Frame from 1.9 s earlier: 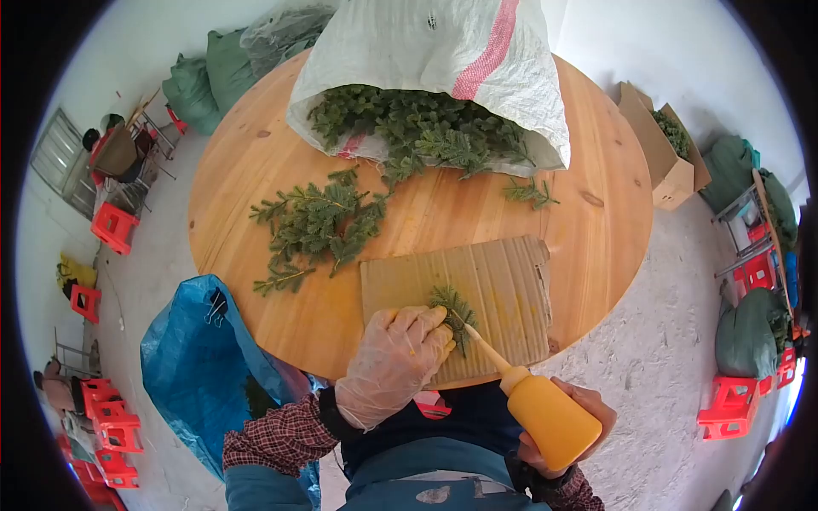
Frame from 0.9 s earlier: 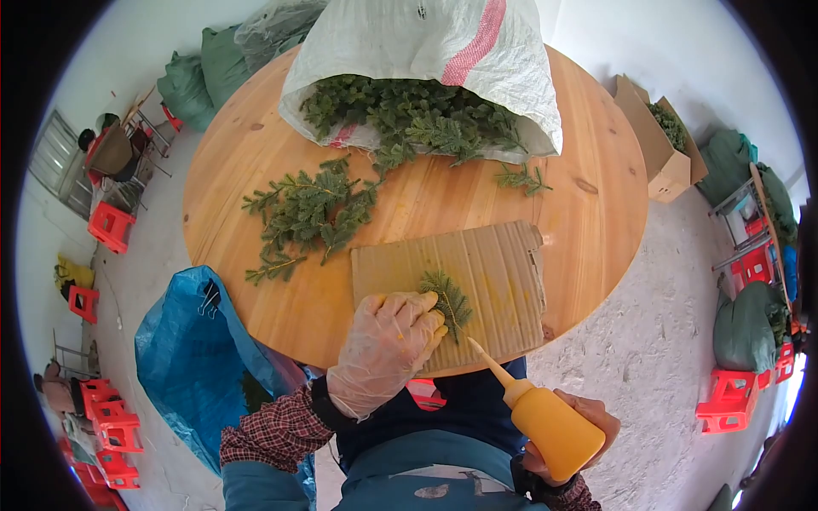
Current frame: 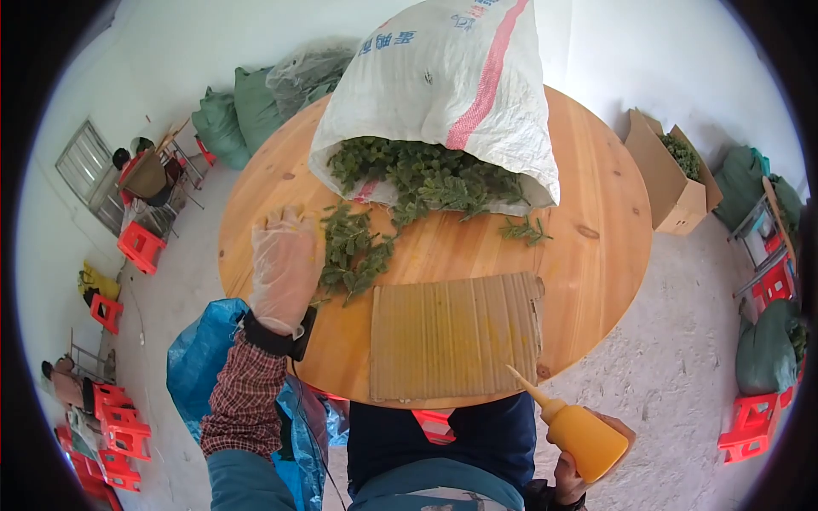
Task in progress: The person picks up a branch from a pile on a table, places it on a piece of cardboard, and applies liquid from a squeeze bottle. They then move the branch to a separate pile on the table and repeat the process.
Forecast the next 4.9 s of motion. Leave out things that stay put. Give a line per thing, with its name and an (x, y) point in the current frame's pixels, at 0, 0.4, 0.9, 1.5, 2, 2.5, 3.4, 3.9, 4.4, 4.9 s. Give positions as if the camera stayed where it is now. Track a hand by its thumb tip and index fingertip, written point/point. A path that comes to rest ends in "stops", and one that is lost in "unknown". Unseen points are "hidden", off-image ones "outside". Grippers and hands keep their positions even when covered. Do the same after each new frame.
yellow squeeze bottle: (584, 438) (595, 437) (597, 439) (616, 437) (601, 434) (558, 410) (559, 411) (573, 427) (585, 440) (599, 429)
green fir sprig: hidden hidden hidden (435, 306) (455, 339) (459, 330) (459, 330) (459, 330) (459, 333) (394, 267)
left hand: (318, 235)/(308, 223) (403, 214)/(392, 206) (408, 220)/(398, 205) (405, 303)/(416, 292) (425, 370)/(439, 342) (437, 368)/(450, 343) (439, 372)/(453, 343) (439, 372)/(451, 344) (442, 365)/(452, 339) (373, 276)/(374, 255)
right hand: (553, 463)/(579, 429) (580, 451)/(578, 429) (586, 454)/(582, 425) (602, 455)/(611, 420) (588, 454)/(599, 413) (519, 435)/(581, 388) (517, 432)/(581, 389) (535, 445)/(588, 407) (547, 459)/(586, 427) (590, 447)/(592, 408)

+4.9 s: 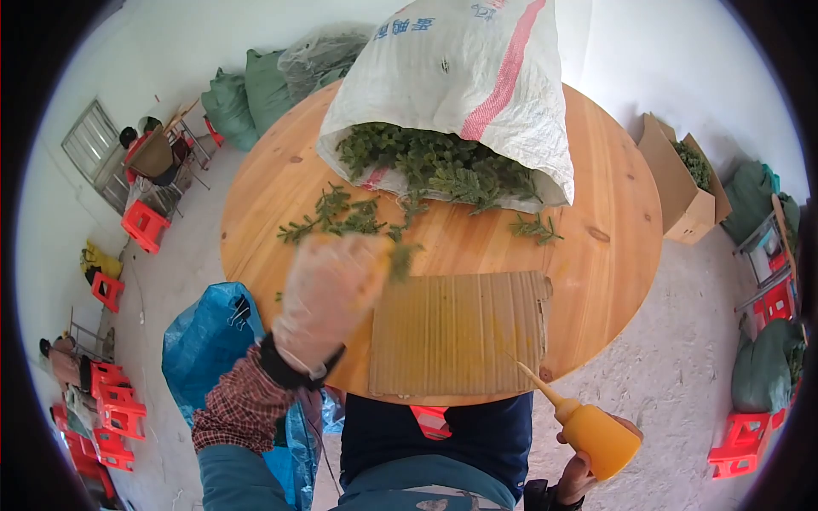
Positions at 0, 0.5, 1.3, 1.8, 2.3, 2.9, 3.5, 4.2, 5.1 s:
yellow squeeze bottle: (598, 438) (595, 431) (600, 438) (592, 441) (586, 437) (530, 426) (505, 410) (521, 436) (529, 436)
green fir sprig: (412, 207) (412, 202) (444, 325) (447, 320) (428, 328) stops
left hand: (379, 268)/(381, 246) (399, 213)/(388, 202) (428, 335)/(428, 330) (420, 360)/(434, 338) (399, 370)/(407, 349) (402, 367)/(419, 340) stops
right hand: (588, 457)/(592, 416) (584, 448)/(592, 417) (590, 452)/(598, 420) (570, 460)/(598, 418) (566, 459)/(585, 419) (480, 450)/(557, 402) (457, 431)/(533, 389) (475, 452)/(550, 413) (482, 455)/(556, 413)

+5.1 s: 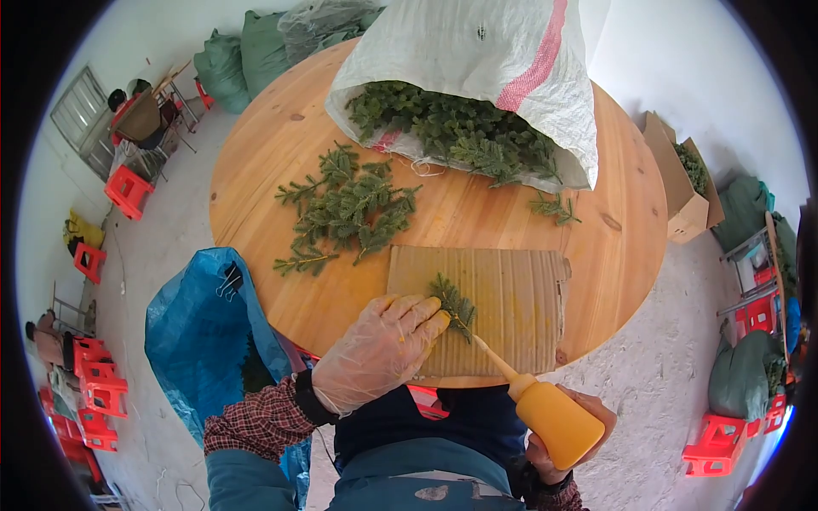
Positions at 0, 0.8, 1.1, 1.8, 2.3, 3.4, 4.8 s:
yellow squeeze bottle: (557, 420) (596, 427) (603, 422) (605, 423) (616, 424) (598, 419) (576, 427)
green fir sprig: hidden hidden hidden hidden (451, 235) (428, 322) (433, 325)
left hand: (421, 348)/(444, 318) (436, 317)/(452, 292) (336, 202)/(328, 173) (448, 167)/(435, 168) (433, 259)/(421, 261) (400, 346)/(395, 324) (418, 358)/(428, 339)
right hand: (510, 441)/(583, 398) (572, 443)/(590, 409) (575, 432)/(596, 409) (575, 430)/(596, 412) (603, 441)/(619, 406) (577, 442)/(602, 400) (543, 454)/(592, 403)

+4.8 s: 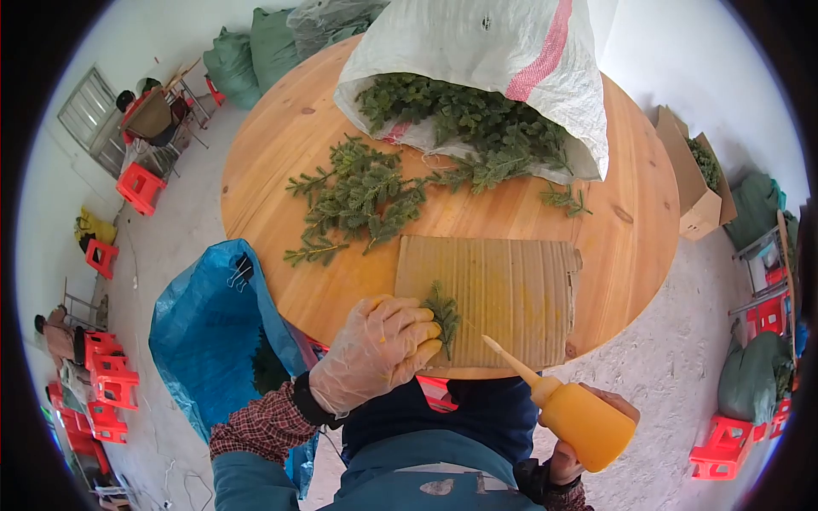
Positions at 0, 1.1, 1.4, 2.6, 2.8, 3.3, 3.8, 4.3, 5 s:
yellow squeeze bottle: (584, 423) (531, 404) (526, 400) (543, 440) (545, 446) (589, 435) (603, 422) (613, 414) (627, 416)
left hand: (426, 349)/(436, 330) (443, 331)/(440, 276) stops
right hand: (549, 449)/(601, 399) (477, 426)/(566, 382) (473, 420)/(558, 376) unknown

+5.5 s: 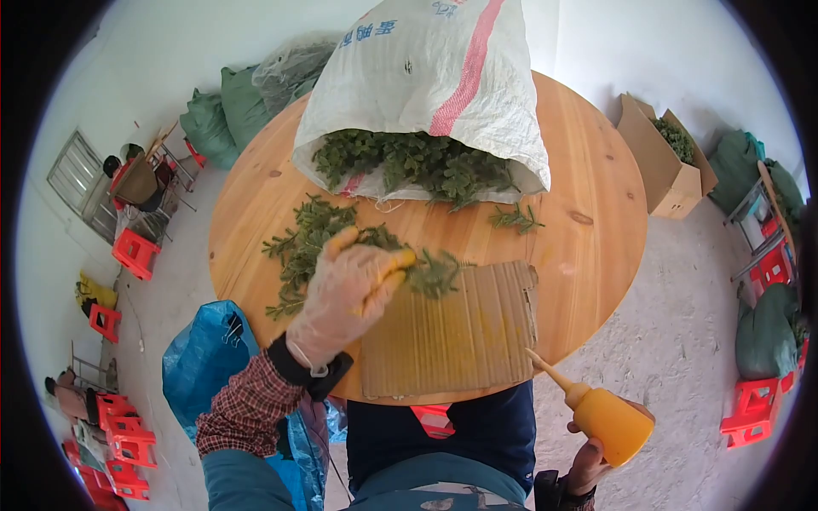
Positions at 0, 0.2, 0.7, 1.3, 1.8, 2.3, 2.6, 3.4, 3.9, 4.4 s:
yellow squeeze bottle: (611, 423) (611, 418) (612, 419) (559, 415) (540, 404) (556, 408) (568, 409) (547, 405) (559, 406) (575, 403)
green fir sprig: (428, 273) (427, 321) (435, 350) stops
green fir sprig: (442, 271) (440, 309) (435, 287) stops
green fir sprig: (385, 240) (403, 250) stops
left hand: (396, 281)/(410, 257) (399, 314)/(413, 292) (397, 353)/(407, 332) (397, 393)/(410, 369) stops
right hand: (584, 443)/(612, 405) (601, 434)/(607, 398) (602, 435)/(618, 394) (541, 448)/(562, 393) (513, 429)/(557, 381) (530, 428)/(567, 389) (550, 433)/(569, 390) (520, 428)/(562, 385) (533, 424)/(572, 386) (561, 418)/(577, 383)

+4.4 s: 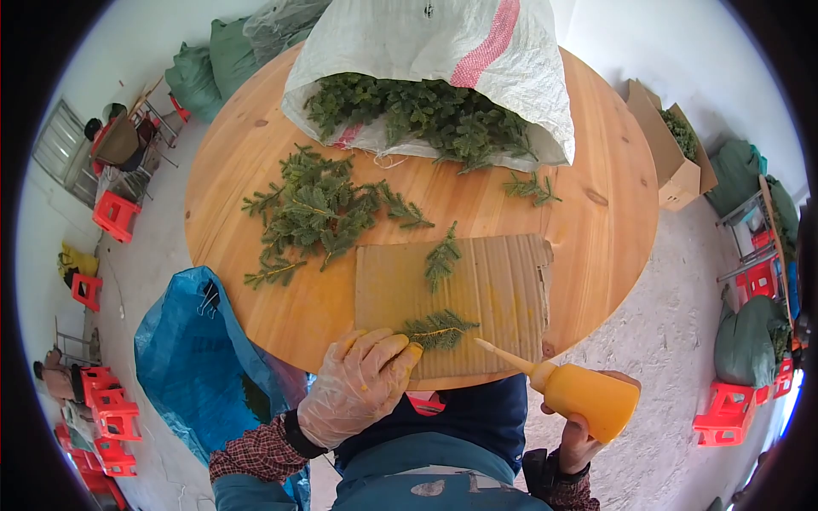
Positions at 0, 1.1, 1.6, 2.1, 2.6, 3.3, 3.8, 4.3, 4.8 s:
yellow squeeze bottle: (588, 399) (619, 406) (624, 408) (622, 410) (607, 411) (557, 411) (563, 418) (584, 425) (596, 429)
green fir sprig: (441, 259) (441, 259) (446, 273) (438, 337) stops
left hand: (398, 375)/(415, 354) (350, 243)/(341, 199) (418, 296)/(420, 275) (400, 339)/(408, 304) (425, 386)/(447, 359) (429, 392)/(439, 358) stops
right hand: (576, 416)/(588, 375) (618, 418)/(619, 381) (624, 420)/(627, 383) (623, 432)/(621, 386) (601, 437)/(605, 384) (528, 438)/(574, 383) (533, 443)/(586, 390) (556, 447)/(579, 408) (583, 451)/(585, 406)

